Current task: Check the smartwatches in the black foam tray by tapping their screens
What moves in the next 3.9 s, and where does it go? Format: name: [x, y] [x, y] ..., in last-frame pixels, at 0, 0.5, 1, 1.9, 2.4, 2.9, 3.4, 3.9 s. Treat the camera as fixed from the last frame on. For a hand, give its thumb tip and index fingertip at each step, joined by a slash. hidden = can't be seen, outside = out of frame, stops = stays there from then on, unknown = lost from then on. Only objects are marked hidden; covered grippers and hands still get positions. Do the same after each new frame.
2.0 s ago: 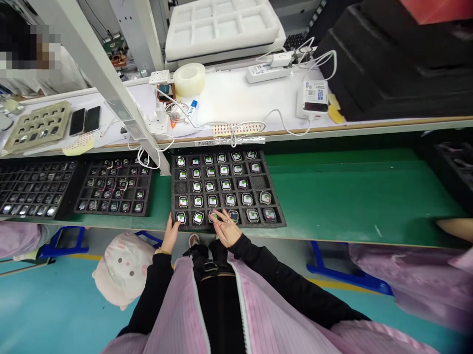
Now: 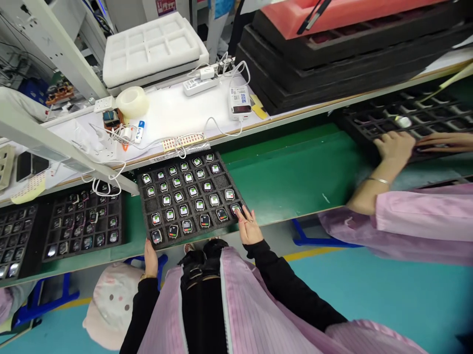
right hand: [240, 221]/[233, 208] [243, 215]/[235, 204] [241, 211]/[232, 202] [241, 206]/[231, 197] [239, 200]/[230, 191] [219, 207]/[211, 200] [214, 209]/[206, 200] [202, 210]/[196, 204]

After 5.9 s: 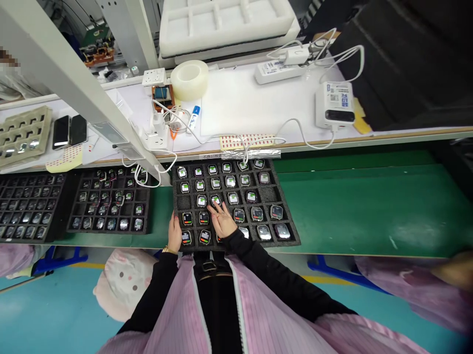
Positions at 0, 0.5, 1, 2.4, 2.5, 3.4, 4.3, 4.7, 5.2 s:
left hand: [175, 216]/[175, 209] [175, 216]/[173, 209] [175, 215]/[174, 210] [201, 213]/[198, 198] [201, 213]/[199, 199] [202, 213]/[200, 199] [195, 207]/[193, 197] [189, 203]/[190, 198] [187, 207]/[189, 203]
right hand: [213, 215]/[205, 206] [203, 210]/[197, 200] [216, 209]/[210, 201] [259, 207]/[253, 196] [259, 207]/[252, 196] [262, 209]/[255, 197] [251, 200]/[245, 193] [283, 187]/[277, 188] [279, 199]/[275, 207]

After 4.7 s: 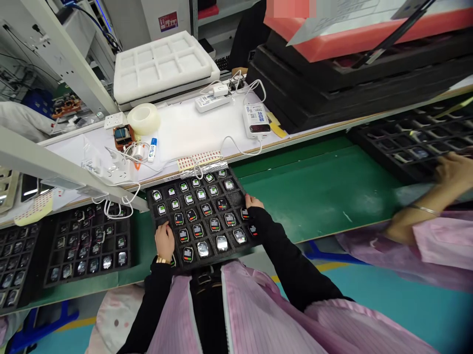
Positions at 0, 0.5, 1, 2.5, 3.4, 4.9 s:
black foam tray of smartwatches: [201, 215] [200, 217] [204, 223] [205, 226] [204, 226] [199, 227]
left hand: [167, 226]/[169, 221] [167, 231]/[169, 226] [170, 228]/[166, 228] [171, 230]/[167, 229] [167, 232]/[159, 218] [165, 240]/[166, 230]
right hand: [246, 193]/[244, 194] [247, 203]/[248, 211] [244, 203]/[239, 196] [204, 215]/[198, 208] [176, 222]/[172, 214] [161, 214]/[158, 204]

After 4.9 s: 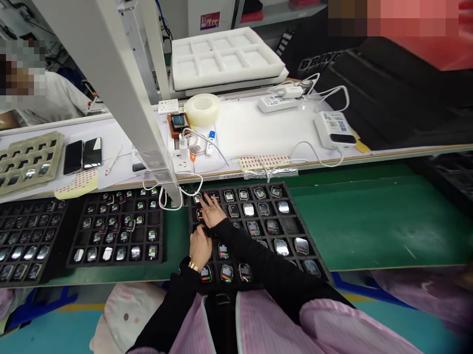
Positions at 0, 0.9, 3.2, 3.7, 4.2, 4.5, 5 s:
black foam tray of smartwatches: [247, 232] [250, 233] [251, 230] [251, 227] [253, 225] [261, 228] [262, 232]
left hand: [205, 239]/[205, 229] [205, 236]/[208, 232] [211, 229]/[205, 229] [190, 249]/[189, 247] [196, 250]/[192, 247] [204, 271]/[197, 260] [213, 275]/[199, 261]
right hand: [202, 210]/[199, 200] [245, 205]/[238, 197] [308, 212]/[296, 207] [308, 230]/[298, 240] [310, 228]/[301, 228] [294, 250]/[283, 232] [256, 285]/[239, 277]

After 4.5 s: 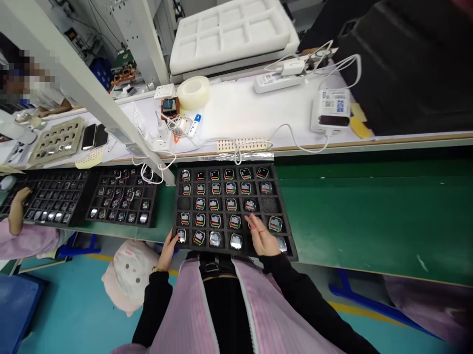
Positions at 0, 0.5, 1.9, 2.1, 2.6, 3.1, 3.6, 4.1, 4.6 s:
left hand: [177, 235]/[176, 227] [183, 239]/[176, 228] [196, 251]/[201, 240] [196, 251]/[200, 239] [198, 242]/[195, 227] [203, 237]/[203, 221] [194, 234]/[189, 219] stops
right hand: [253, 229]/[250, 213] [212, 250]/[201, 243] [249, 260]/[239, 241] [250, 260]/[242, 241] [272, 261]/[271, 241] [288, 250]/[287, 231] [266, 239]/[260, 223] [263, 237]/[261, 222] [243, 235]/[238, 220]

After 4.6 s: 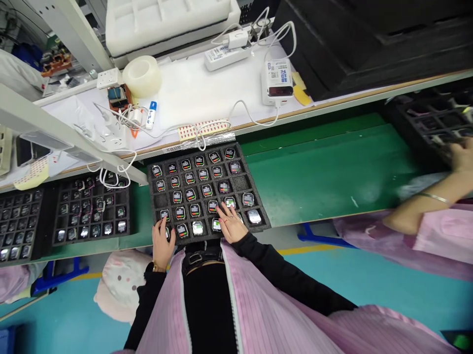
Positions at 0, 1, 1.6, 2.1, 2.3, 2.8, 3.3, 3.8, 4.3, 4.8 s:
left hand: [173, 230]/[166, 216] [171, 233]/[167, 221] [170, 233]/[164, 218] [168, 230]/[161, 217] [169, 226]/[161, 214] [173, 224]/[162, 212] [179, 224]/[174, 212] [185, 229]/[188, 221] [184, 228]/[182, 217] [183, 228]/[178, 215]
right hand: [221, 220]/[214, 207] [198, 227]/[189, 216] [191, 236]/[181, 231] [208, 235]/[196, 227] [237, 231]/[226, 218] [249, 235]/[240, 220] [264, 228]/[260, 212] [250, 213]/[249, 198] [221, 222]/[215, 206] [235, 227]/[234, 209]

